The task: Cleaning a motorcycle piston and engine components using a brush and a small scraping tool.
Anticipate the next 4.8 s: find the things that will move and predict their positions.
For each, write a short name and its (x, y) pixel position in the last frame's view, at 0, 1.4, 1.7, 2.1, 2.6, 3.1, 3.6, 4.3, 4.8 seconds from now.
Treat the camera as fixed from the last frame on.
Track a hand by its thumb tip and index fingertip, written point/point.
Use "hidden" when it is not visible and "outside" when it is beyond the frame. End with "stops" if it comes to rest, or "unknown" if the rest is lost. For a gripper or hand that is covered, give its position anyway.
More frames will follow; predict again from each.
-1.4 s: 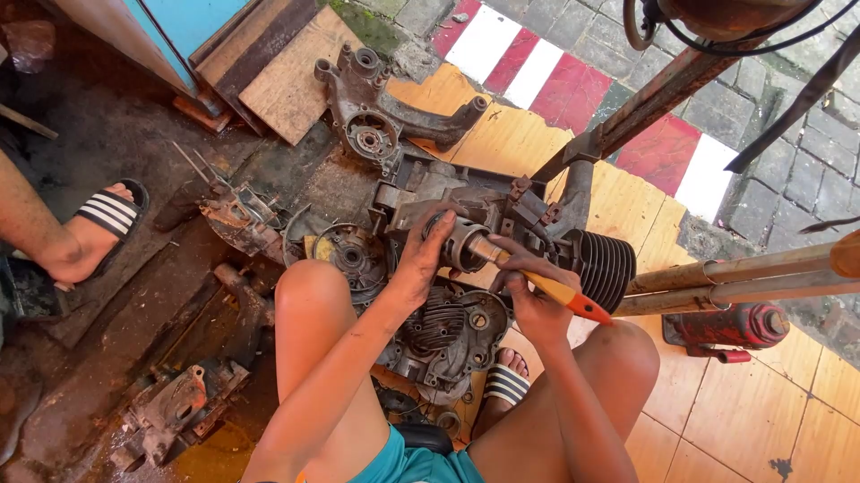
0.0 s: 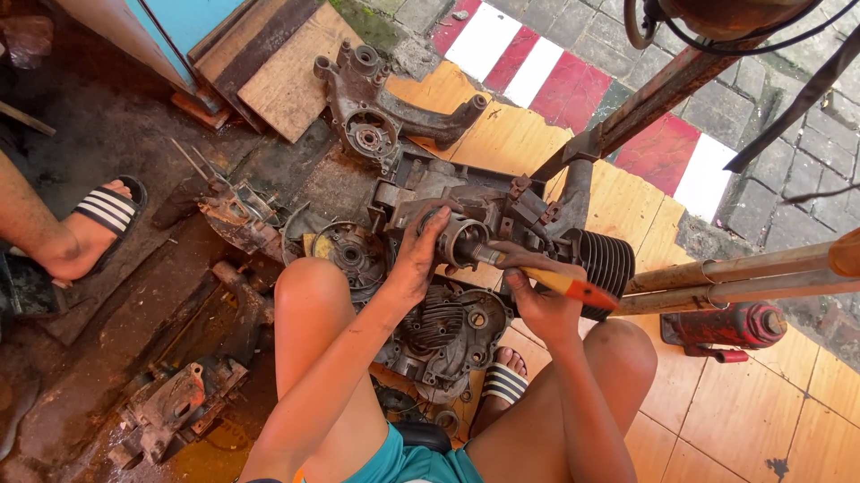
grey metal piston: (457, 240) (454, 233) (451, 233) (454, 235) (452, 230) (464, 222) (461, 220) stops
paintbrush with red-tipped wooden handle: (543, 275) (526, 296) (531, 293) (525, 288) (525, 288) (528, 303) (508, 306) (510, 300) (544, 283)
left hand: (442, 210)/(454, 207) (439, 206)/(436, 201) (439, 206)/(447, 201) (437, 210)/(448, 206) (437, 205)/(445, 200) (451, 223)/(447, 215) (445, 216)/(453, 208) (444, 213)/(449, 204) (423, 209)/(445, 201)
right hand: (502, 259)/(494, 260) (486, 283)/(482, 284) (488, 275)/(481, 277) (499, 269)/(489, 268) (494, 269)/(488, 270) (497, 285)/(488, 282) (475, 294)/(469, 284) (478, 289)/(472, 280) (524, 275)/(509, 263)

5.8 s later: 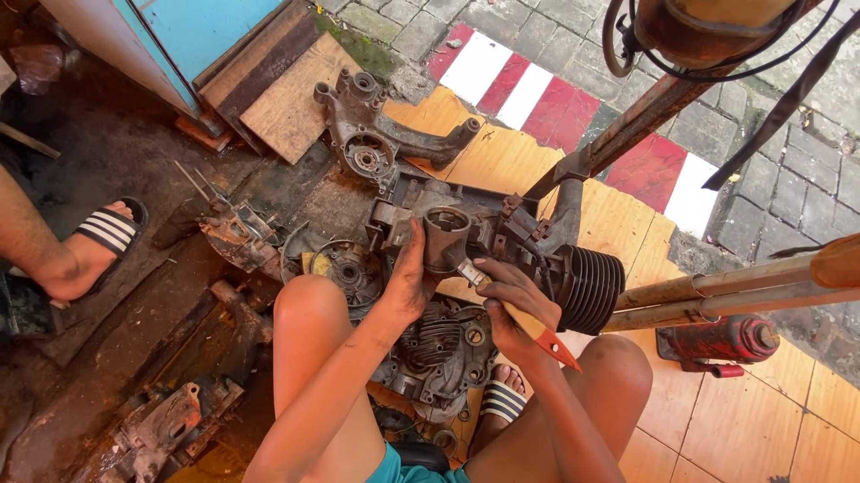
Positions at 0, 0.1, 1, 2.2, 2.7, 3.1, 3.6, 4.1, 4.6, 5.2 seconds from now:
grey metal piston: (445, 237) (440, 238) (443, 242) (452, 245) (466, 254) stops
paintbrush with red-tipped wooden handle: (515, 311) (522, 306) (539, 299) (529, 309) (537, 300) (550, 288) (547, 283) (538, 300) (534, 307) (542, 298)
left hand: (413, 221)/(453, 224) (420, 224)/(454, 227) (429, 233)/(438, 234) (435, 236)/(452, 221) (482, 293)/(476, 228) (483, 286)/(478, 226) (483, 283)/(474, 228) (489, 290)/(482, 232) (486, 279)/(479, 231) (477, 266)/(485, 239)
right hand: (490, 299)/(477, 289) (496, 293)/(486, 286) (512, 289)/(499, 282) (508, 303)/(485, 290) (503, 286)/(495, 283) (523, 277)/(514, 275) (519, 281)/(508, 280) (507, 289)/(499, 285) (502, 284)/(495, 284) (515, 281)/(503, 278)

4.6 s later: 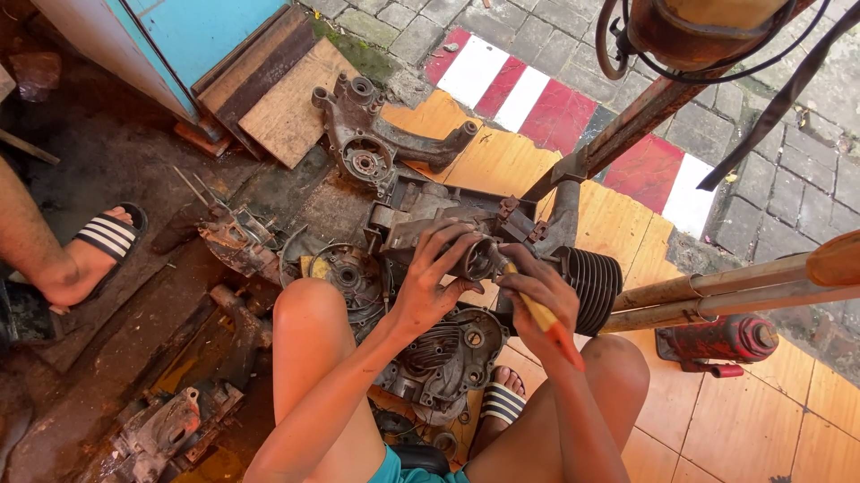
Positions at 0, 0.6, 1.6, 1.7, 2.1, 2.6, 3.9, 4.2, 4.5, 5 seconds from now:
paintbrush with red-tipped wooden handle: (533, 307) (541, 298) (527, 303) (538, 308) (536, 303) (541, 289) (530, 312) (538, 309) (538, 305) (524, 315)
left hand: (486, 279)/(479, 232) (477, 266)/(484, 239) (482, 272)/(479, 235) (482, 273)/(478, 235) (483, 273)/(485, 241) (485, 279)/(483, 238) (487, 289)/(474, 236) (487, 290)/(473, 233) (487, 289)/(480, 236) (467, 257)/(469, 250)
right hand: (502, 284)/(495, 284) (514, 281)/(502, 278) (497, 291)/(491, 289) (500, 293)/(491, 290) (507, 279)/(497, 277) (507, 280)/(496, 283) (497, 297)/(492, 294) (504, 294)/(500, 295) (503, 293)/(492, 289) (488, 295)/(488, 284)

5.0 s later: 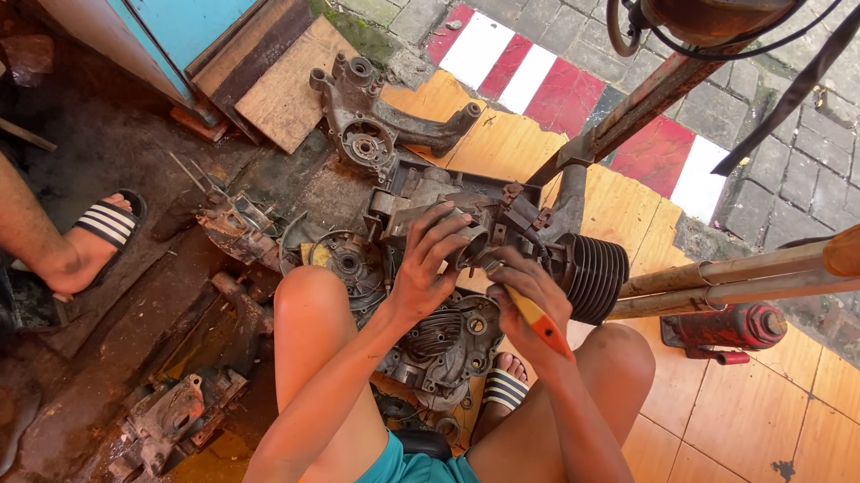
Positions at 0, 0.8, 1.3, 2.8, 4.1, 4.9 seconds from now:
grey metal piston: (460, 241) (451, 233) (454, 234) (448, 225) stops
paintbrush with red-tipped wooden handle: (525, 307) (534, 283) (533, 286) (525, 295) (512, 296) (476, 315)
left hand: (467, 246)/(469, 239) (462, 249)/(465, 251) (462, 248)/(470, 254) (456, 225)/(434, 200) (419, 203)/(445, 213) (409, 207)/(457, 216)
right hand: (488, 286)/(489, 275) (504, 271)/(493, 272) (500, 275)/(497, 276) (496, 289)/(487, 282) (489, 286)/(478, 279) (446, 303)/(441, 299)

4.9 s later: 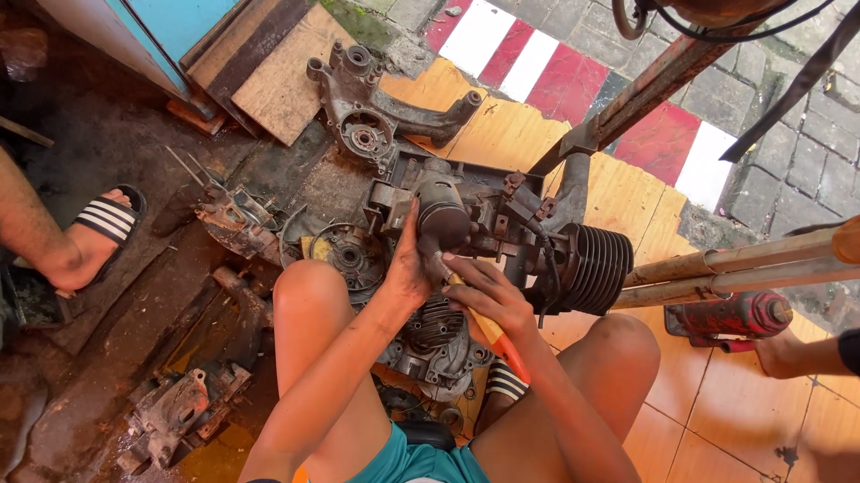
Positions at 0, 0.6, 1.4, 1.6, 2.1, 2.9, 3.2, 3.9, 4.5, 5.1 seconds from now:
grey metal piston: (442, 217) (449, 223) (459, 230) (454, 233) (447, 231) (444, 224) (447, 228) (454, 228) (448, 223) (436, 221)
paintbrush with red-tipped wooden handle: (477, 310) (508, 296) (527, 294) (520, 295) (524, 289) (517, 293) (520, 288) (549, 274) (494, 300) (521, 288)
left hand: (407, 201)/(457, 208) (437, 218)/(441, 199) (453, 234)/(458, 216) (451, 233)/(449, 219) (444, 233)/(441, 216) (426, 218)/(443, 220) (445, 228)/(453, 223) (435, 220)/(446, 207) (428, 209)/(444, 206) (414, 200)/(437, 197)
right hand: (446, 298)/(441, 295) (489, 287)/(474, 278) (503, 279)/(490, 268) (495, 282)/(482, 271) (501, 286)/(488, 277) (492, 290)/(479, 281) (498, 286)/(484, 276) (530, 265)/(515, 253) (468, 294)/(462, 282) (492, 280)/(482, 277)

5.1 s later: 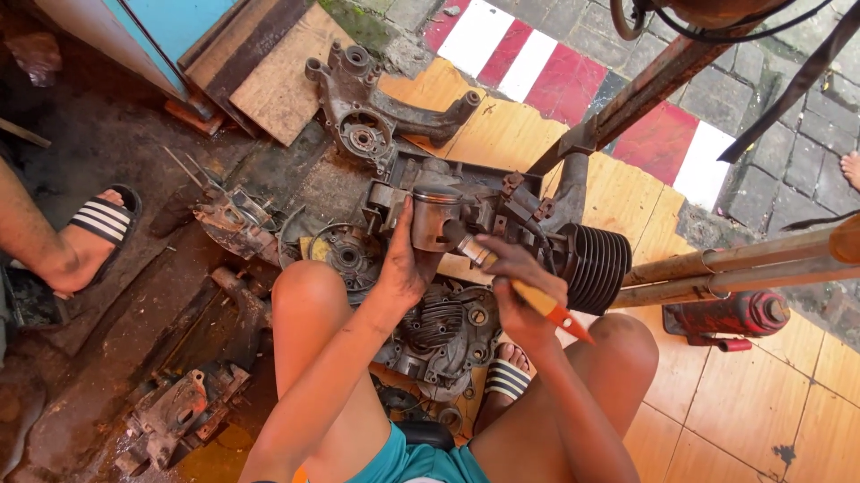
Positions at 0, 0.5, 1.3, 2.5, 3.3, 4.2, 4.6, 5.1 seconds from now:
grey metal piston: (435, 219) (445, 220) (437, 218) (441, 222) (440, 217) (447, 219) (462, 224) (456, 224)
paintbrush with red-tipped wooden handle: (520, 286) (524, 285) (541, 274) (522, 277) (523, 279) (515, 278) (521, 281) (518, 284)
left hand: (413, 198)/(436, 195) (417, 200)/(445, 196) (413, 201)/(437, 193) (415, 200)/(412, 210) (414, 200)/(424, 208) (411, 203)/(435, 214) (456, 215)/(459, 188) (447, 213)/(448, 182)
right hand: (491, 278)/(481, 276) (498, 282)/(484, 269) (516, 269)/(502, 265) (493, 271)/(480, 273) (493, 275)/(478, 277) (481, 269)/(477, 267) (495, 260)/(484, 260) (489, 266)/(476, 268)

